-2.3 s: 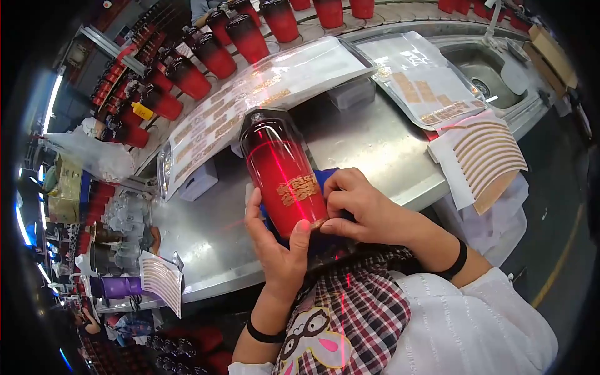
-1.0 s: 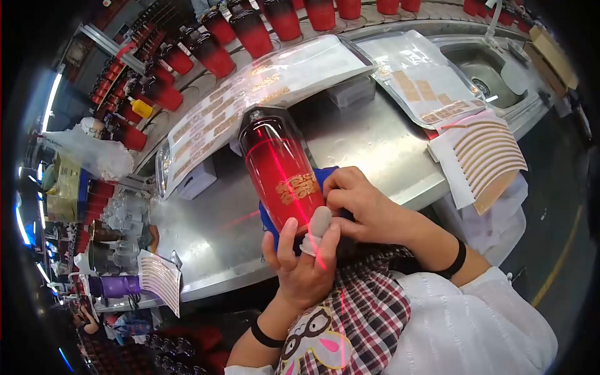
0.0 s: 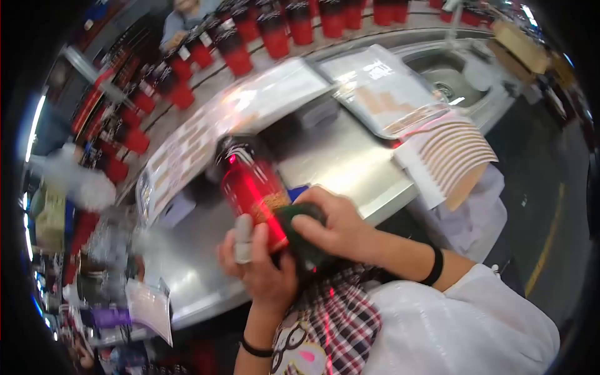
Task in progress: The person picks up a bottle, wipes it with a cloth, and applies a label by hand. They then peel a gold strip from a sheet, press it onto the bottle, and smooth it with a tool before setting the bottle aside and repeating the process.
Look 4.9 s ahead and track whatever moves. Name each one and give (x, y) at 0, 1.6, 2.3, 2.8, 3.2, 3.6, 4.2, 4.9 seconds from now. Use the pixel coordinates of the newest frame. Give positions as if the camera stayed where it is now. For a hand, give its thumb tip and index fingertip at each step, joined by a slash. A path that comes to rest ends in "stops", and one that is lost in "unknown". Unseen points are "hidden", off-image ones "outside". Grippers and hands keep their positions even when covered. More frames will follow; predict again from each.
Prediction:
red and black bottle: (253, 192) hidden hidden hidden hidden (298, 185) (279, 189) (278, 181)
dark green scraper: (305, 232) hidden hidden hidden hidden (363, 230) (360, 233) (364, 230)

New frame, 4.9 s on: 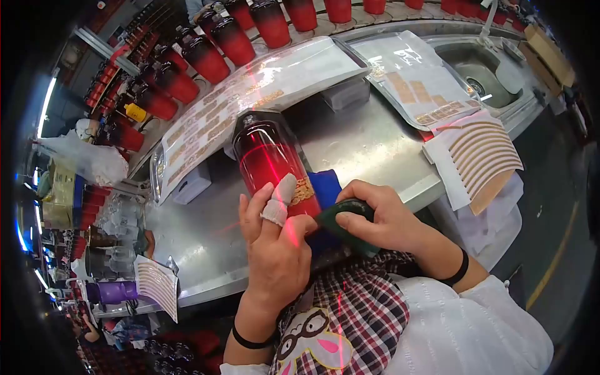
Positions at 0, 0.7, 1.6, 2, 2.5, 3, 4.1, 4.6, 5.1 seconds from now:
dark green scraper: (347, 223) (341, 233) (342, 231) (344, 226) (345, 227) (345, 225) (316, 222) (321, 218) (324, 218)
left hand: (295, 234)/(307, 227) (305, 226)/(288, 204) (294, 227)/(271, 202) (298, 255)/(297, 248) (296, 237)/(290, 225) (300, 235)/(282, 221) (294, 234)/(277, 207) (298, 232)/(258, 203) (301, 230)/(256, 199)
right hand: (341, 220)/(340, 210) (335, 230)/(333, 217) (335, 228)/(335, 215) (338, 223)/(337, 212) (339, 225)/(338, 214) (340, 221)/(339, 211) (312, 217)/(320, 203) (315, 215)/(324, 203) (319, 214)/(326, 202)

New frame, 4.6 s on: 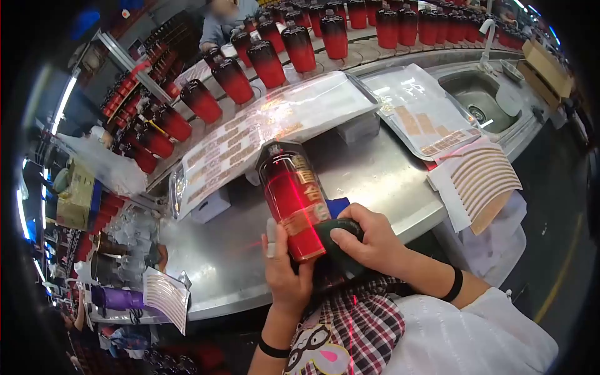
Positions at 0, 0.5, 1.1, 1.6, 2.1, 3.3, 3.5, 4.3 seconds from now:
red and black bottle: (293, 202) (293, 202) (300, 203) (302, 198) (299, 203) stops
dark green scraper: (338, 238) (341, 238) (349, 230) hidden hidden hidden hidden hidden
small square gold decal: hidden hidden hidden hidden (441, 129) hidden hidden (299, 183)
left hand: (316, 251)/(282, 224) (320, 250)/(282, 219) (323, 250)/(272, 217) (318, 249)/(271, 217) (319, 248)/(267, 218) unknown
right hand: (333, 236)/(341, 225) (337, 235)/(343, 225) (353, 227)/(354, 214) (452, 126)/(446, 123) (456, 138)/(443, 127) (444, 102)/(445, 96) (415, 86)/(417, 82) (312, 180)/(318, 175)

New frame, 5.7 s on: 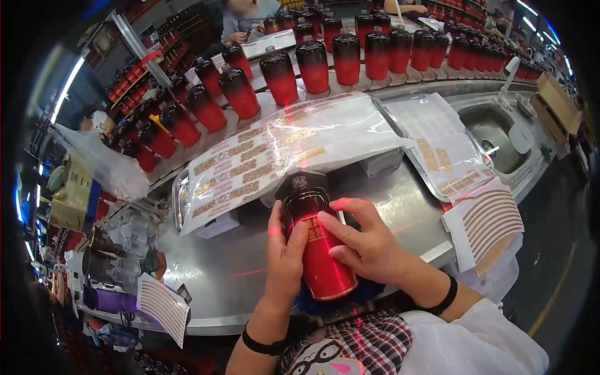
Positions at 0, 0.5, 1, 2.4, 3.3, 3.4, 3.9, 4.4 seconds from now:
red and black bottle: (318, 242) (317, 242) (317, 241) (306, 244) (302, 232) (296, 231) (289, 244) hidden
dark green scraper: hidden hidden hidden (336, 244) (354, 174) (361, 128) hidden hidden
small square gold decal: (312, 228) (311, 227) (311, 226) (308, 228) (304, 225) (299, 231) hidden hidden
right hand: (331, 252)/(323, 220) (331, 252)/(323, 219) (346, 237)/(338, 200) (347, 260)/(340, 251) (348, 168)/(348, 153) (358, 128)/(349, 113) (290, 39)/(300, 36) unknown

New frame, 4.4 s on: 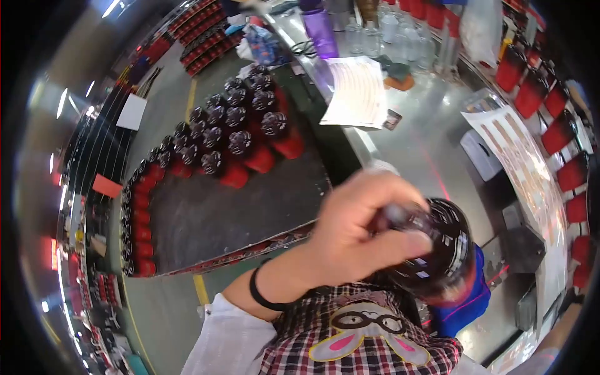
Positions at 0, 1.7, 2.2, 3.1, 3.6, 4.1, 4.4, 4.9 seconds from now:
red and black bottle: hidden hidden (481, 288) (505, 271) stops

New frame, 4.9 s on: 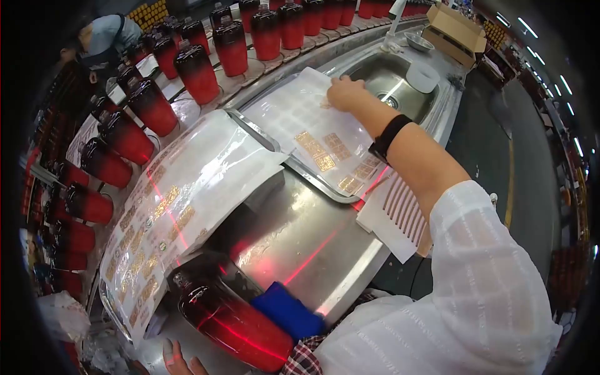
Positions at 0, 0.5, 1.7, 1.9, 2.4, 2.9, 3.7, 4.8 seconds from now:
long gold lettering decal: hidden hidden (221, 343) (219, 328) stops
left hand: (192, 355)/(174, 340) (203, 349)/(185, 334) (204, 347)/(188, 309) (232, 341)/(185, 316) (229, 341)/(184, 313) (227, 341)/(184, 313) (227, 341)/(184, 313) (186, 312)/(181, 294)
right hand: (330, 102)/(330, 96) (318, 75)/(320, 69) (206, 329)/(203, 315) (202, 319)/(197, 306) (198, 318)/(196, 303) (197, 318)/(195, 302) (197, 317)/(198, 302) (226, 326)/(196, 313)

